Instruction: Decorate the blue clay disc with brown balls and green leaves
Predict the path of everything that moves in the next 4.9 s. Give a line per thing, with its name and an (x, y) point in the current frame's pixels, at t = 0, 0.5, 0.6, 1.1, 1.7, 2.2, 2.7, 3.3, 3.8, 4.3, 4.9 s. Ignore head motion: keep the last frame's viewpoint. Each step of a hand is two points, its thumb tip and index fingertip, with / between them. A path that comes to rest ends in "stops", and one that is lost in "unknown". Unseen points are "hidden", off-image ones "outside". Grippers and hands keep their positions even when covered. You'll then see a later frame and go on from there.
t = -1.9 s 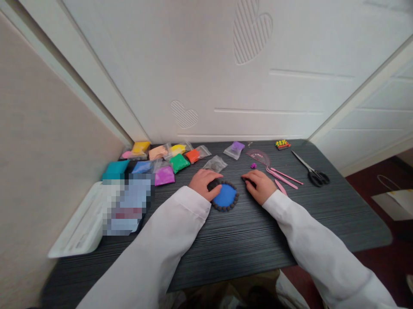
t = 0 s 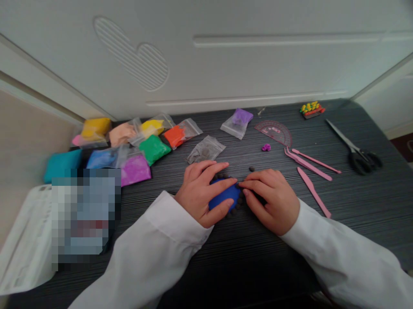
left hand: (229, 202)/(236, 182) (230, 204)/(236, 182) (230, 204)/(237, 182) (230, 203)/(236, 181) (228, 199)/(233, 177) (229, 202)/(234, 176) (229, 202)/(234, 176) (230, 205)/(237, 178) (188, 177)/(208, 169) (179, 177)/(181, 191) (216, 169)/(218, 162)
right hand: (247, 194)/(239, 187) (248, 194)/(239, 186) (248, 193)/(240, 186) (248, 194)/(239, 187) (245, 196)/(235, 181) (245, 195)/(236, 180) (249, 194)/(239, 183) (250, 191)/(241, 186) (264, 178)/(254, 176) (264, 184)/(255, 182) (257, 193)/(242, 189)

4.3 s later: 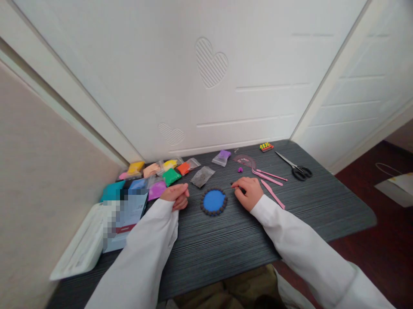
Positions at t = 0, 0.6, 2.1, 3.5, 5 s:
clear bag of brown clay: (203, 177) (203, 177) (203, 166) (197, 163) (200, 163)
left hand: (188, 184)/(188, 196) (208, 183)/(210, 181) (214, 178)/(215, 179) (207, 169)/(208, 176) unknown
right hand: (237, 188)/(232, 189) (232, 194)/(224, 193) (232, 188)/(228, 186) (232, 187)/(230, 178) (229, 176)/(228, 181)

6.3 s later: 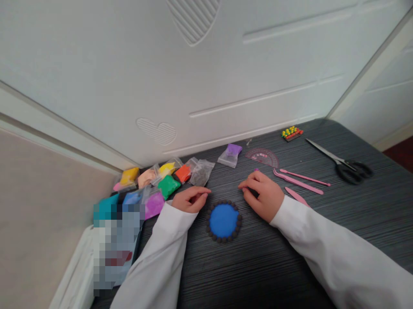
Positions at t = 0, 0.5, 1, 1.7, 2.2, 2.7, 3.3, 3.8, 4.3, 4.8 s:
left hand: (206, 195)/(209, 191) (204, 197)/(212, 194) (210, 196)/(217, 192) (229, 199)/(234, 197) (230, 200)/(233, 200) (230, 202)/(232, 197) (229, 202)/(231, 201) (226, 199)/(230, 197) stops
right hand: (245, 191)/(238, 188) (247, 201)/(239, 205) (246, 202)/(237, 204) (245, 207)/(236, 209) (245, 207)/(235, 209) (245, 208)/(236, 210) (245, 209)/(237, 210) (245, 206)/(235, 204) (246, 213)/(239, 212) (245, 215)/(240, 215)

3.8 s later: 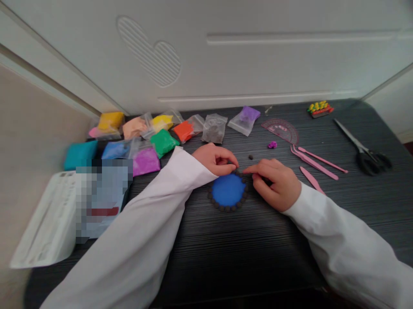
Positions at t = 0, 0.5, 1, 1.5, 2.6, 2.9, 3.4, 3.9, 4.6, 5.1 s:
small brown clay ball: (241, 173) (244, 179) (241, 181) stops
right hand: (256, 179)/(244, 176) (256, 187)/(249, 184) (254, 189)/(248, 188) (254, 191)/(249, 188) (256, 185)/(244, 182) (257, 187)/(247, 187) (256, 187)/(246, 185) (256, 186)/(244, 184) stops

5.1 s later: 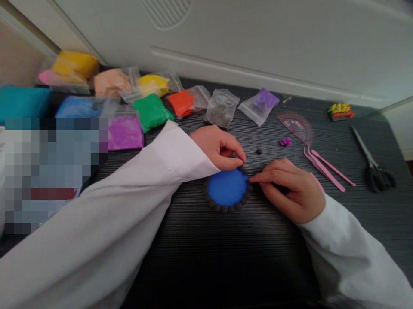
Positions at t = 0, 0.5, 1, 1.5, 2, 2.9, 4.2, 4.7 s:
small brown clay ball: (249, 180) (249, 175) (248, 176) (247, 175) (247, 174) (246, 172) stops
right hand: (265, 185)/(251, 184) (262, 183)/(248, 171) (263, 184)/(251, 179) (262, 184)/(250, 178) (262, 184)/(247, 176) (256, 184)/(244, 170) (256, 183)/(245, 166) (256, 184)/(246, 174)

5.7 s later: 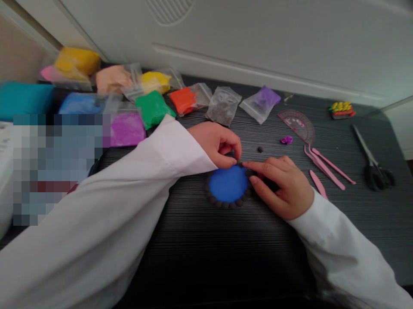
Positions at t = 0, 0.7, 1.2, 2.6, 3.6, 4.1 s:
small brown clay ball: (245, 167) (246, 167) (248, 171) stops
right hand: (254, 182)/(244, 166) (255, 182)/(244, 166) (264, 179)/(252, 172) (260, 179)/(247, 172) (264, 183)/(253, 182) (263, 181)/(251, 177)

